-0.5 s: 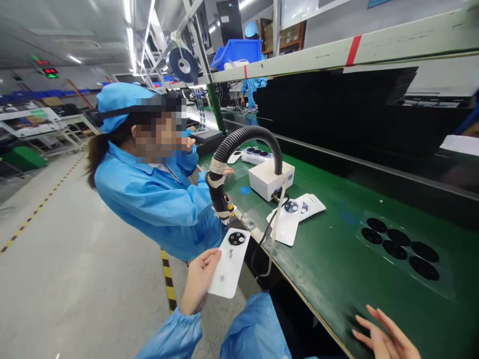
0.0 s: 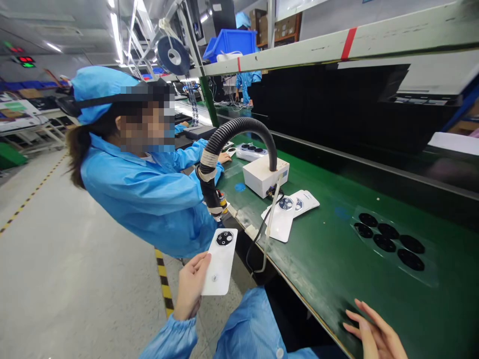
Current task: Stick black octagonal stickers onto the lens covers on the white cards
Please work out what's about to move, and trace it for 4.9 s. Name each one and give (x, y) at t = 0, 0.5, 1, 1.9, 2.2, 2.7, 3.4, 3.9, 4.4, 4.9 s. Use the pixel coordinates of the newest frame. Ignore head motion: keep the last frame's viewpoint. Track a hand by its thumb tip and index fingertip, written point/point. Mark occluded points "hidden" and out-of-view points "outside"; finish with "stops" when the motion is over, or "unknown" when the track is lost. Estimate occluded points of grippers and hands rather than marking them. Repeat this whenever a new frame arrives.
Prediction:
white card with lens cover: (219, 261) (280, 278) (358, 300) stops
black octagonal sticker: (363, 230) (363, 230) (363, 230) (363, 230) (367, 233) (368, 229) (369, 222) (374, 246) (383, 256) (371, 264)

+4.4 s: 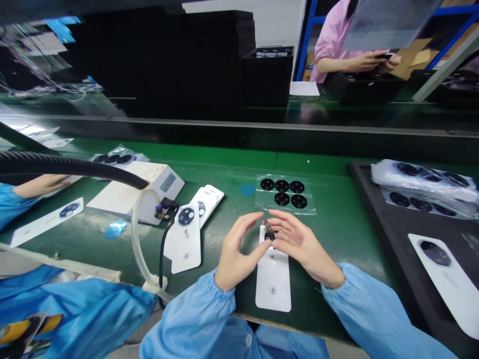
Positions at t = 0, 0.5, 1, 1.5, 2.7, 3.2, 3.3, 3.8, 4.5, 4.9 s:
black octagonal sticker: (269, 230) (269, 237) (273, 238) stops
left hand: (268, 237)/(264, 216) (271, 247)/(273, 227) (272, 248)/(277, 224) (272, 249)/(277, 225) (272, 247)/(278, 226) (272, 246)/(278, 226) (271, 246)/(279, 226) (272, 247)/(278, 226) (272, 247)/(278, 226) (270, 246)/(274, 222)
right hand: (271, 243)/(270, 212) (279, 246)/(277, 220) (278, 260)/(279, 223) (279, 259)/(279, 224) (279, 258)/(277, 224) (279, 257)/(277, 224) (279, 257)/(277, 223) (282, 260)/(277, 240) (282, 257)/(277, 240) (280, 252)/(267, 242)

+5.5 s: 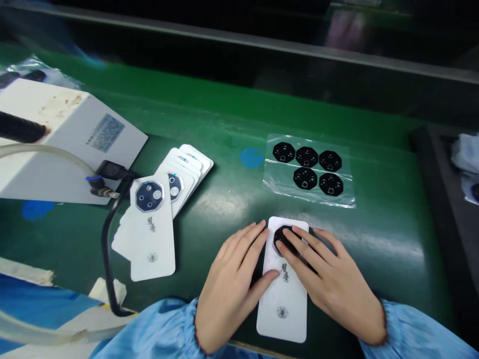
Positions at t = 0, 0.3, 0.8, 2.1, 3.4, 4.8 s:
right hand: (299, 266)/(278, 245) (293, 268)/(276, 246) (290, 266)/(275, 245) (274, 248)/(271, 234) (275, 250)/(271, 238) (271, 255)/(271, 238)

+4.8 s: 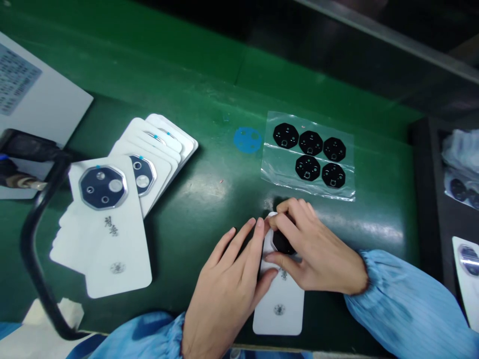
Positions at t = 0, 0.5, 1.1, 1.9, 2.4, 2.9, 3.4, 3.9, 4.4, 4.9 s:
white card with lens cover: (281, 273) (283, 274) (282, 267) (287, 292) (335, 342) (341, 354) (340, 354) (343, 358) (345, 358) (347, 327)
black octagonal sticker: (283, 240) (288, 237) (283, 237) (298, 257) (329, 283) (334, 293) (334, 293) (337, 295) (338, 297) (329, 279)
left hand: (274, 265)/(265, 226) (274, 266)/(267, 226) (273, 260)/(271, 220) (281, 264)/(278, 215) (304, 264)/(300, 233) (310, 270)/(308, 258) (315, 273)/(309, 264) (316, 277)/(314, 265) (316, 282)/(321, 270) (321, 294)/(332, 286)
right hand: (269, 254)/(270, 235) (278, 246)/(277, 226) (289, 254)/(280, 230) (282, 264)/(299, 237) (348, 287)/(340, 285) (358, 297)/(353, 289) (354, 291)/(345, 277) (358, 294)/(342, 275) (356, 289)/(340, 277) (331, 292)/(340, 254)

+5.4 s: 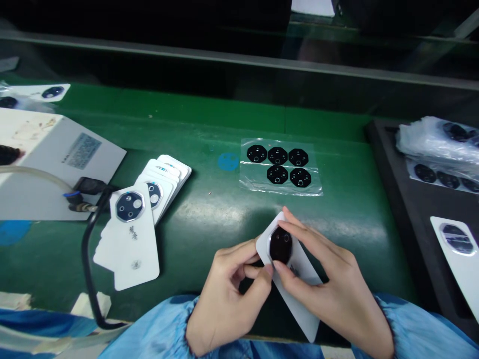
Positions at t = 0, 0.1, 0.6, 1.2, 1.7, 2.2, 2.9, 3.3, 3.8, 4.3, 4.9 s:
white card with lens cover: (293, 275) (293, 275) (295, 278) (297, 281) (298, 279) (298, 284) (294, 288) (298, 306) (295, 312) (297, 302) (305, 289)
black octagonal sticker: (281, 246) (281, 246) (282, 247) (282, 247) (283, 248) (282, 250) (294, 265) (297, 271) (298, 278) (296, 266) (308, 257)
left hand: (275, 264)/(290, 263) (275, 266)/(288, 267) (276, 270)/(287, 271) (275, 274)/(292, 265) (278, 279)/(293, 281) (274, 283)/(294, 268) (277, 259)/(277, 272) (281, 259)/(279, 273) (283, 261)/(273, 283) (277, 258)/(291, 259) (286, 275)/(313, 259)
right hand: (285, 258)/(280, 223) (286, 258)/(280, 222) (284, 264)/(278, 221) (283, 259)/(275, 223) (285, 265)/(279, 223) (282, 262)/(278, 220) (289, 255)/(296, 258) (290, 254)/(295, 265) (289, 256)/(295, 272) (291, 248)/(291, 234) (294, 265)/(299, 225)

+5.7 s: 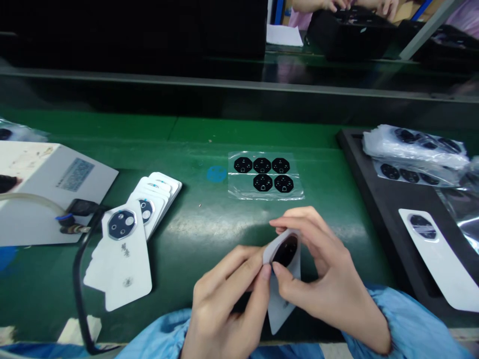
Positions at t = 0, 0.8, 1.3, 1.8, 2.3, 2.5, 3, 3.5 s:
white card with lens cover: (284, 280) (280, 265) (278, 264) (277, 264) (273, 254) (273, 250) stops
black octagonal sticker: (285, 252) (272, 238) (268, 241) (267, 235) (262, 234) stops
left hand: (266, 273)/(285, 259) (257, 259)/(262, 240) (259, 258)/(263, 240) (260, 254)/(261, 235) (255, 257)/(256, 247) (257, 257)/(258, 247) (253, 258)/(254, 247) (255, 259)/(256, 251)
right hand: (283, 264)/(271, 228) (279, 252)/(269, 227) (279, 251)/(264, 226) (274, 249)/(264, 223) (270, 246)/(261, 218) (271, 250)/(259, 219) (269, 246)/(258, 219) (270, 251)/(260, 222)

